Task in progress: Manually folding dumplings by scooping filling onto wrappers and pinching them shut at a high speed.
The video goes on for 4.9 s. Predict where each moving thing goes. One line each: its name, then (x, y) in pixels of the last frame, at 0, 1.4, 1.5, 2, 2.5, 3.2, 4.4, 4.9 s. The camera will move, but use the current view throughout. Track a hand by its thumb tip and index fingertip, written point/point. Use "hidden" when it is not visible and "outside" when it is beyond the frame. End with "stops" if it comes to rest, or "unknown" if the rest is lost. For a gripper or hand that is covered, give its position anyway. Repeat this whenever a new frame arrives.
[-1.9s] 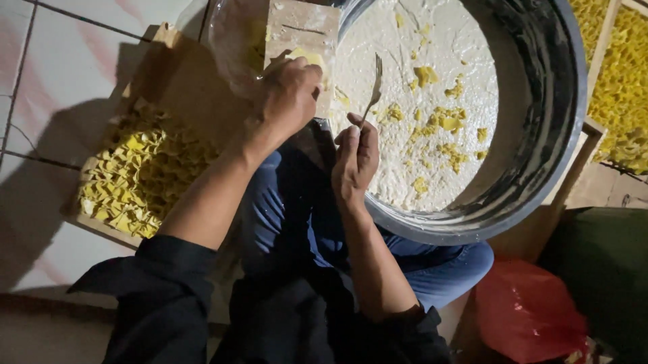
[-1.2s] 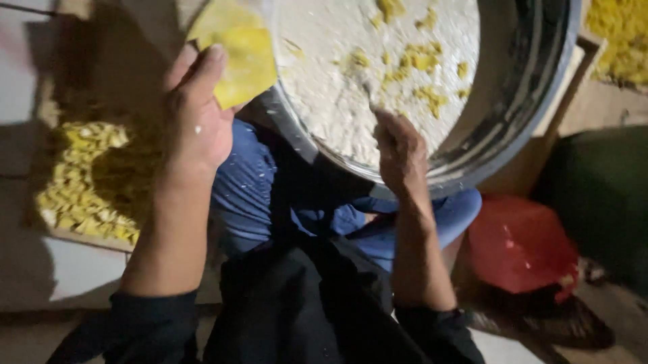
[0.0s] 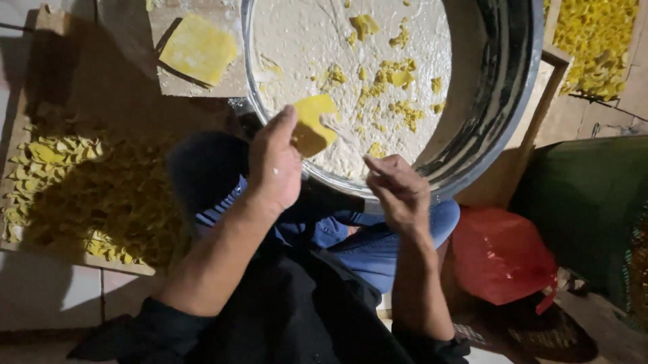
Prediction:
metal fork: (349, 143) (341, 144) (340, 144) (350, 155) (350, 154) (351, 162) (350, 159) (346, 173)
yellow dumpling wrapper: (312, 124) (314, 126) (316, 127) (325, 141) (316, 139) (298, 122) stops
left hand: (291, 107)/(305, 111) (283, 112)/(301, 109) (284, 113)/(302, 109) (308, 126)/(320, 126) (296, 119)/(315, 118) (278, 108)/(299, 106) (280, 116)/(292, 105) (271, 114)/(294, 105)
right hand: (366, 183)/(369, 161) (355, 177)/(357, 162) (354, 175)/(356, 161) (382, 172)/(377, 168) (378, 179)/(372, 172) (377, 177)/(367, 172) (370, 189)/(364, 172) (371, 194)/(362, 182)

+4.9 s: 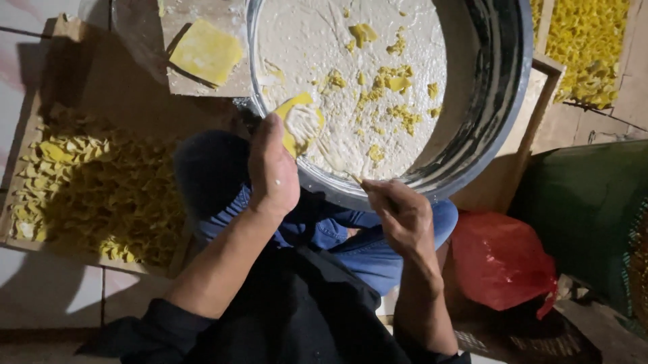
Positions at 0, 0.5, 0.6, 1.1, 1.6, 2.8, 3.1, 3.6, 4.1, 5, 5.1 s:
metal fork: (344, 170) (339, 169) (338, 175) (381, 153) (399, 160) (441, 165) (425, 167) (431, 163) (319, 146) (257, 70) (256, 71)
yellow dumpling wrapper: (300, 123) (314, 128) (312, 129) (313, 143) (348, 173) (371, 177) (374, 178) (354, 185) (280, 197) (98, 117) (92, 122)
left hand: (272, 110)/(294, 103) (293, 114)/(309, 104) (288, 116)/(302, 106) (290, 120)/(306, 121) (340, 155)/(345, 158) (360, 182)/(354, 154) (363, 181)/(366, 175) (356, 186)/(357, 155) (276, 190)/(283, 189) (105, 124)/(97, 131) (104, 130)/(87, 140)
right hand: (368, 190)/(359, 179) (357, 189)/(349, 187) (355, 191)/(349, 190) (395, 188)/(397, 181) (367, 174)/(381, 178) (397, 176)/(406, 168) (390, 178)/(394, 170) (362, 189)/(382, 169) (300, 184)/(315, 152) (250, 111)/(251, 120) (249, 112)/(250, 116)

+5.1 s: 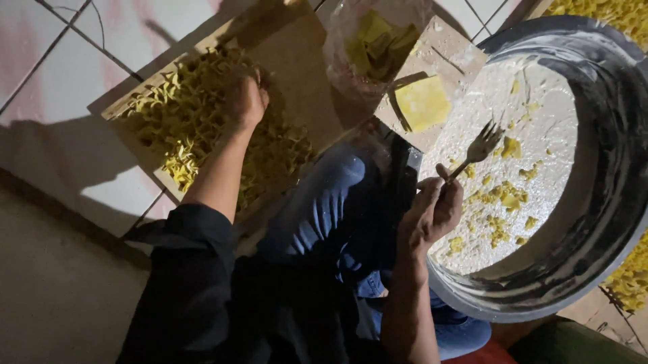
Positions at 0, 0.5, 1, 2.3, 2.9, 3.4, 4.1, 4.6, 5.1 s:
metal fork: (472, 157) (479, 161) (481, 160) (445, 255) (446, 256) (461, 234) (495, 263) (488, 275) (479, 261)
yellow dumpling wrapper: (422, 103) (422, 103) (437, 105) (473, 205) (462, 200) (487, 224) (494, 223) (500, 225) (499, 231)
left hand: (259, 89)/(244, 91) (273, 83)/(279, 62) (405, 108)/(408, 121) (470, 181)/(469, 181) (461, 182)/(461, 172) (479, 196)/(480, 202) (498, 205)/(496, 203) stops
right hand: (441, 181)/(429, 179) (448, 182)/(443, 171) (453, 186)/(449, 172) (466, 277)/(447, 268) (461, 271)/(447, 258) (450, 264)/(468, 254) (507, 301)/(501, 288) (499, 304)/(496, 290) (489, 295)/(488, 283)

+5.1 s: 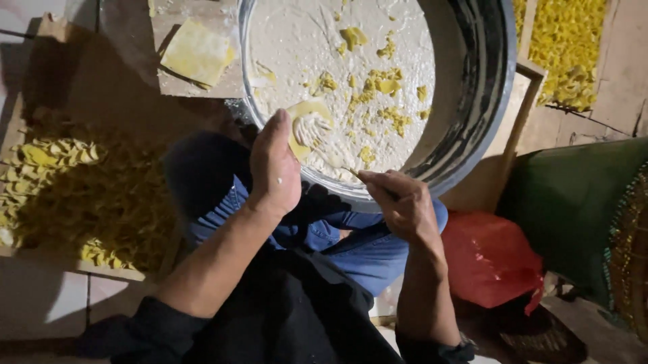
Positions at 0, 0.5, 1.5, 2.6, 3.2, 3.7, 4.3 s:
metal fork: (340, 162) (351, 152) (371, 150) (356, 162) (336, 122) (309, 92) (300, 94)
yellow dumpling wrapper: (309, 127) (316, 152) (297, 135) (329, 165) (297, 170) (126, 121) hidden
left hand: (286, 110)/(305, 103) (317, 123)/(330, 144) (270, 105)/(295, 112) (326, 170)/(323, 164) (276, 175)/(280, 176) (122, 118)/(117, 111) (155, 141)/(155, 142)
right hand: (367, 186)/(359, 176) (390, 166)/(382, 166) (389, 176)/(386, 176) (331, 171)/(345, 179) (301, 166)/(323, 138) (301, 125)/(300, 122) (299, 127)/(297, 121)

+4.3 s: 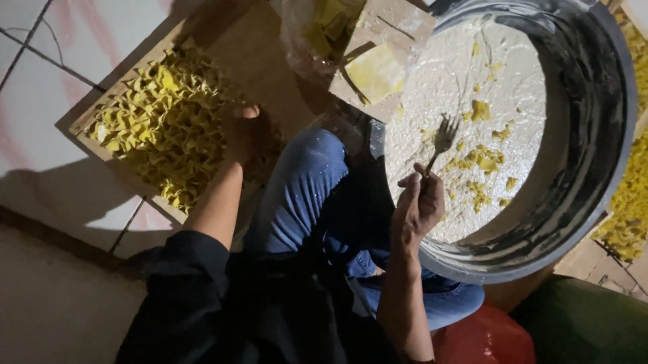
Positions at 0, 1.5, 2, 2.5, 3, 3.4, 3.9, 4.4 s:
metal fork: (438, 148) (425, 200) (409, 201) (446, 206) (452, 202) (449, 204) (448, 221) (407, 204)
yellow dumpling wrapper: (375, 73) (371, 84) (409, 142) (411, 155) (437, 162) (425, 177) (424, 161) (398, 145)
left hand: (258, 113)/(257, 113) (375, 74)/(376, 55) (415, 128)/(408, 123) (416, 137)/(412, 137) (438, 147)/(442, 152) (421, 157)/(426, 162) (423, 141)/(431, 140) (397, 128)/(393, 119)
right hand: (423, 173)/(420, 167) (452, 223)/(432, 210) (418, 220)/(408, 213) (453, 242)/(447, 231) (455, 238)/(457, 225) (463, 238)/(462, 227) (459, 242)/(456, 233) (413, 215)/(405, 212)

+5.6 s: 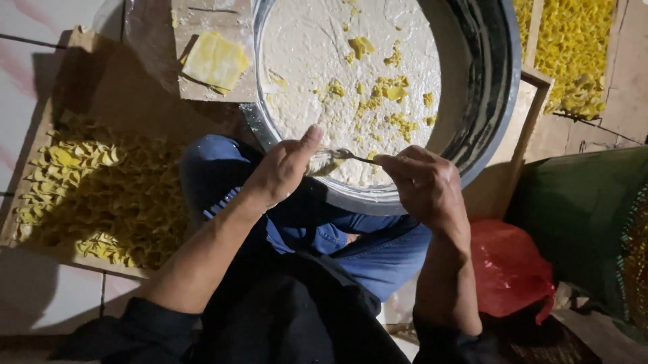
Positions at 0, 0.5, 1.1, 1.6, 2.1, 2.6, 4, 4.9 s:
metal fork: (351, 156) (362, 159) (366, 158) (407, 159) (419, 168) (404, 175) (314, 143) (168, 170)
yellow dumpling wrapper: (322, 162) (320, 164) (308, 144) (323, 145) (356, 170) (364, 174) hidden hidden
left hand: (318, 134)/(307, 184) (311, 143)/(312, 171) (298, 121)/(310, 132) (309, 129)/(321, 133) (344, 189)/(357, 155) (359, 176)/(357, 174) (173, 132)/(166, 132) (58, 145)/(55, 144)
right hand: (387, 163)/(378, 163) (391, 169)/(384, 161) (393, 182)/(386, 174) (373, 187)/(383, 176) (374, 178)/(395, 183) (360, 175)/(368, 176) (300, 160)/(309, 148) (153, 207)/(153, 184)

